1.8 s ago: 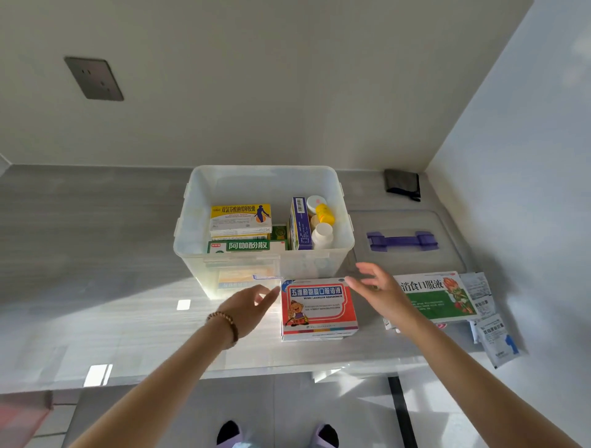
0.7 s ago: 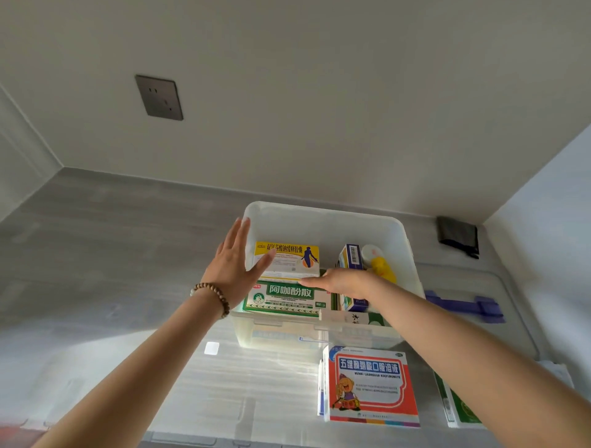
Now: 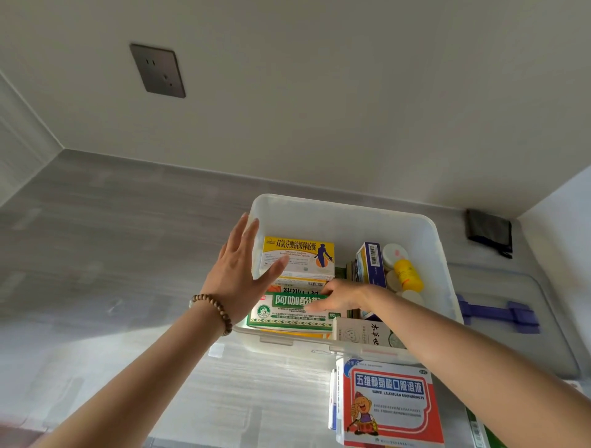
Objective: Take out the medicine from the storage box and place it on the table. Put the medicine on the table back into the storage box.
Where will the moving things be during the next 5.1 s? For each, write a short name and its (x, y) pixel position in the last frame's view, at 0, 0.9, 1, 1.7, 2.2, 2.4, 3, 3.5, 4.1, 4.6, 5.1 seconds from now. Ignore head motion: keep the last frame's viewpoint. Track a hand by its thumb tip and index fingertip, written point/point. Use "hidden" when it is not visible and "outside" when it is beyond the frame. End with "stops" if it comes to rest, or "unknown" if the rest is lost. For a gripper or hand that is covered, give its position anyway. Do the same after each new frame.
long green and white medicine box: (295, 309) (305, 299) (308, 282) (156, 169) (90, 256) (102, 260) (111, 265) stops
left hand: (287, 257)/(259, 213) (289, 258)/(259, 216) (288, 257)/(258, 215) (100, 161)/(107, 149) (51, 255)/(53, 256) (67, 252)/(77, 258) (78, 260)/(72, 261) (115, 190)/(105, 173) (392, 335)/(351, 269) outside/(341, 369) (383, 409)/(366, 387)
right hand: (305, 308)/(311, 299) (316, 295)/(314, 275) (321, 277)/(320, 258) (227, 146)/(226, 147) (128, 252)/(141, 256) (138, 260)/(141, 269) (142, 264)/(158, 267) (156, 190)/(185, 174) (451, 329)/(471, 276) (439, 417)/(445, 369) (421, 418)/(413, 399)

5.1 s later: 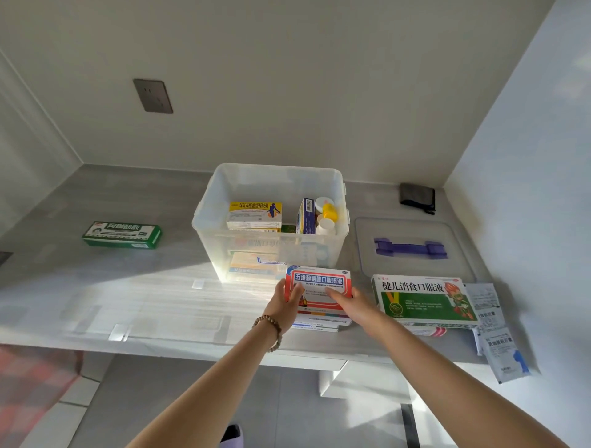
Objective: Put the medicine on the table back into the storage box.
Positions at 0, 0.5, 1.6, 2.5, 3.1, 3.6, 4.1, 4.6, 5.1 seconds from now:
red medicine box with cartoon bear: (318, 289) (359, 234) (247, 237) (248, 240) (248, 240) (248, 240) (248, 240) hidden hidden
white, blue and green tablet box: (319, 320) (319, 320) (319, 320) (319, 320) (319, 320) (312, 305) (339, 282) (292, 199) (253, 224)
left hand: (301, 283)/(296, 281) (333, 219)/(320, 201) (225, 179)/(213, 172) (234, 179)/(218, 170) (283, 260)/(282, 259) (292, 297)/(292, 304) (320, 281)/(306, 262) (266, 203)/(261, 167) (216, 208)/(203, 192)
right hand: (327, 288)/(330, 288) (376, 223)/(385, 222) (256, 225)/(264, 234) (261, 217)/(269, 217) (345, 261)/(357, 239) (328, 303)/(329, 308) (357, 281)/(361, 284) (312, 196)/(316, 182) (263, 219)/(273, 215)

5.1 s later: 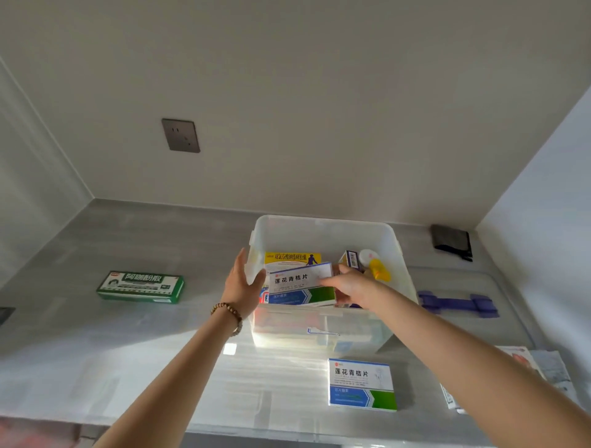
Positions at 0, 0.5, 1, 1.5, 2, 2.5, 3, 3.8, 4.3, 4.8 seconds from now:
white, blue and green tablet box: (300, 285) (289, 298) (295, 297) (295, 297) (295, 297) (295, 297) (295, 297) hidden hidden hidden
white, blue and green tablet box: (362, 384) (362, 384) (362, 384) (362, 384) (360, 383) (384, 362) (314, 266) (292, 298) stops
left hand: (263, 270)/(245, 248) (265, 271)/(254, 248) (269, 268)/(252, 245) (348, 368)/(341, 344) (342, 387)/(327, 370) (365, 347)/(349, 330) (286, 245)/(284, 235) (284, 261)/(276, 254) (370, 267)/(354, 252) (498, 349)/(477, 327)
right hand: (313, 281)/(320, 272) (299, 305)/(301, 293) (320, 268)/(321, 261) (408, 385)/(404, 350) (378, 396)/(391, 370) (410, 356)/(417, 349) (343, 256)/(346, 241) (307, 296)/(312, 288) (422, 259)/(419, 244) (548, 371)/(548, 348)

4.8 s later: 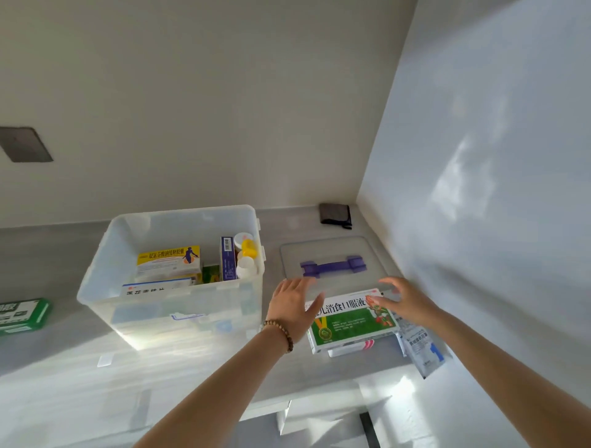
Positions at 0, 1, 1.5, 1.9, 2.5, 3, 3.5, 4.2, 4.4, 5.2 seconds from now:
large green and white oral liquid box: (351, 319) (349, 258) (223, 214) (187, 242) (168, 254) (174, 262) stops
pink and white medicine box: (351, 348) (351, 348) (351, 348) (351, 348) (351, 348) (351, 348) (351, 348) (346, 326) (345, 327) (317, 222)
left hand: (323, 290)/(316, 277) (317, 261)/(299, 248) (181, 217)/(173, 214) (124, 230)/(110, 213) (135, 243)/(107, 223) (137, 244)/(108, 222) (221, 221)/(207, 198) (328, 322)/(313, 316) (328, 330)/(319, 328) (297, 223)/(293, 217)
right hand: (371, 299)/(378, 282) (381, 263)/(388, 255) (265, 216)/(267, 207) (221, 240)/(229, 233) (199, 251)/(209, 249) (188, 258)/(201, 245) (265, 234)/(267, 211) (360, 316)/(365, 324) (358, 323)/(359, 336) (330, 228)/(330, 230)

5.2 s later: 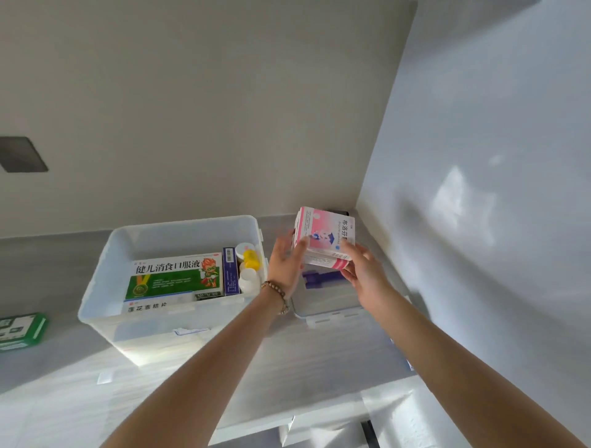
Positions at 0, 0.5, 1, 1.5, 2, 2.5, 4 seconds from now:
pink and white medicine box: (325, 236) (184, 225) (157, 263) stops
bunch of white and blue medicine sachets: (409, 332) (409, 332) (409, 332) (409, 332) (409, 332) (409, 332) (417, 323)
left hand: (306, 238)/(301, 232) (135, 216)/(139, 213) (110, 257)/(114, 249) (122, 250)/(113, 232) (321, 250)/(317, 234) (404, 338)/(386, 325) (413, 321)/(405, 320)
right hand: (338, 243)/(338, 244) (187, 225)/(200, 222) (150, 259)/(171, 263) (166, 242)/(188, 238) (363, 254)/(368, 242) (441, 363)/(445, 350) (422, 327)/(421, 327)

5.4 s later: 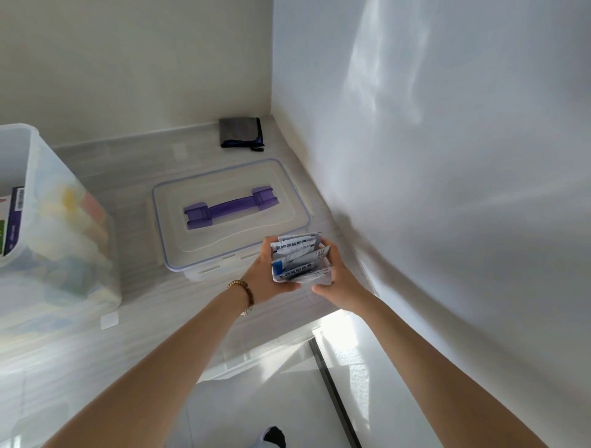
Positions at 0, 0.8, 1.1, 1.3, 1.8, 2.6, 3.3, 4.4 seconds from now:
bunch of white and blue medicine sachets: (300, 259) (225, 185) (21, 121) outside outside outside outside outside
left hand: (298, 284)/(285, 241) (230, 179)/(228, 171) (5, 90)/(35, 120) outside outside outside outside (204, 166)/(175, 144)
right hand: (314, 288)/(315, 238) (228, 204)/(233, 171) outside/(29, 93) outside outside outside outside (276, 178)/(300, 153)

